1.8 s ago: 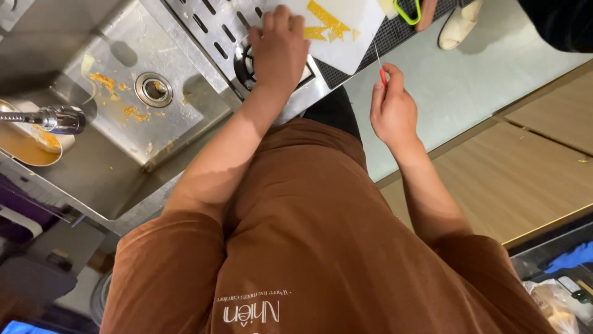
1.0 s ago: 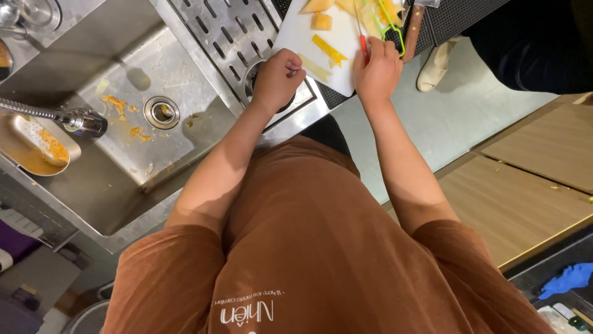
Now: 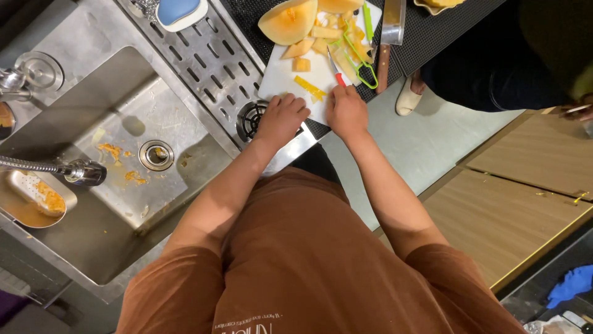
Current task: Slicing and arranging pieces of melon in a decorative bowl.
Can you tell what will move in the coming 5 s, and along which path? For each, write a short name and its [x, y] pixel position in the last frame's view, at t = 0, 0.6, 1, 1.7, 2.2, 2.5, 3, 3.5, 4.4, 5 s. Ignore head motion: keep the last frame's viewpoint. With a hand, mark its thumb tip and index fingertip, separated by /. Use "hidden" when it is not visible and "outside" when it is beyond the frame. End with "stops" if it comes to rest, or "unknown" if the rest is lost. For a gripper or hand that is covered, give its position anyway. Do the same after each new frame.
red-handled paring knife: [336, 72] [327, 90] [252, 155] stops
yellow melon rind strip: [284, 96] [212, 134] [171, 139] [197, 137] [182, 154] [179, 156] [227, 150] [237, 151] [419, 56] [403, 17]
yellow melon rind strip: [309, 88] [309, 88] [309, 88] [309, 88] [309, 88] [309, 88] [311, 95] [293, 99] [454, 67] [444, 13]
left hand: [300, 116]/[303, 115] [195, 131]/[198, 129] [167, 138]/[156, 139] [195, 132]/[183, 132] [180, 152]/[168, 153] [184, 157]/[159, 156] [228, 154]/[221, 145] [239, 162]/[228, 158] [411, 78]/[409, 63] [391, 32]/[387, 29]
right hand: [330, 101]/[334, 99] [331, 108]/[339, 105] [299, 120]/[300, 113] [309, 102]/[309, 101] [285, 106]/[290, 103] [262, 134]/[255, 122] [316, 98]/[323, 94] [294, 108]/[303, 92] [441, 47]/[444, 38] [428, 7]/outside

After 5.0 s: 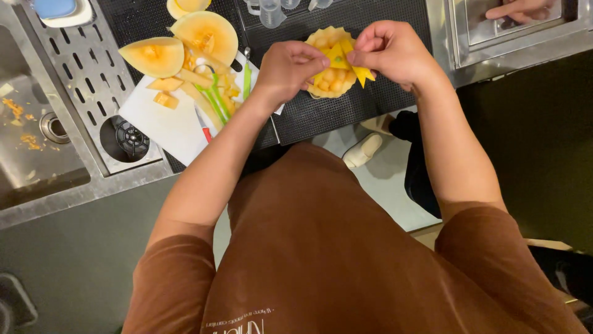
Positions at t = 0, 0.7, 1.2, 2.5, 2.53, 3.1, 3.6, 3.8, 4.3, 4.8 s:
yellow melon rind strip: [335, 58] [320, 58] [316, 52] [315, 60] [314, 61] [311, 63] [311, 65] [313, 67] [314, 70] [313, 73]
yellow melon rind strip: [357, 63] [339, 63] [332, 61] [335, 65] [334, 66] [335, 70] [333, 68] [335, 68] stops
left hand: [324, 65]/[323, 63] [311, 63]/[311, 59] [313, 54]/[312, 52] [316, 48]/[315, 39] [316, 48]/[313, 35] [320, 63]/[323, 51] [322, 60]/[326, 53] [323, 60]/[328, 55] [323, 60]/[327, 60] [321, 63]/[327, 63]
right hand: [352, 60]/[359, 51] [336, 61]/[341, 57] [334, 55]/[339, 54] [336, 53]/[338, 47] [335, 54]/[338, 46] [338, 54]/[335, 50] [336, 52]/[333, 54] [338, 52]/[334, 55] [339, 53]/[337, 61] [339, 58]/[338, 66]

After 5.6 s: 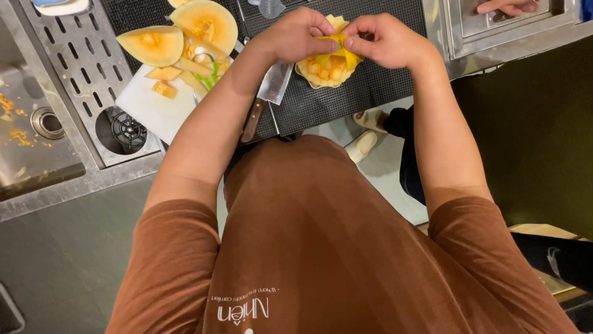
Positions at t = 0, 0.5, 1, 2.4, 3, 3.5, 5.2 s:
yellow melon rind strip: [328, 43] [329, 45] [332, 42] [480, 5] stops
yellow melon rind strip: [347, 54] [349, 53] [351, 50] [504, 11] stops
left hand: [332, 49]/[331, 40] [334, 45]/[335, 42] [332, 47]/[335, 36] [301, 43]/[301, 35] [329, 74]/[331, 57] [330, 74]/[330, 54] [228, 76]/[222, 61]
right hand: [350, 44]/[345, 43] [351, 43]/[344, 42] [352, 43]/[344, 36] outside [511, 305]/[528, 249] [538, 192]/[551, 201] unknown

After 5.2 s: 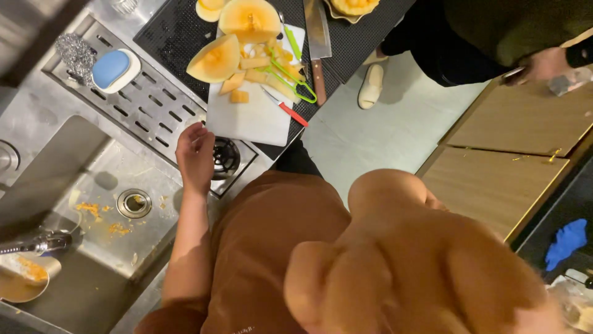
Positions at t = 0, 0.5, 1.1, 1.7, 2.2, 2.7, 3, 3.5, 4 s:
left hand: [211, 135]/[200, 125] [202, 135]/[194, 126] [200, 134]/[194, 126] [200, 139]/[196, 131] [208, 149]/[204, 141] [208, 150]/[204, 143] [210, 151]/[206, 144] [219, 124]/[205, 115] [279, 40]/outside

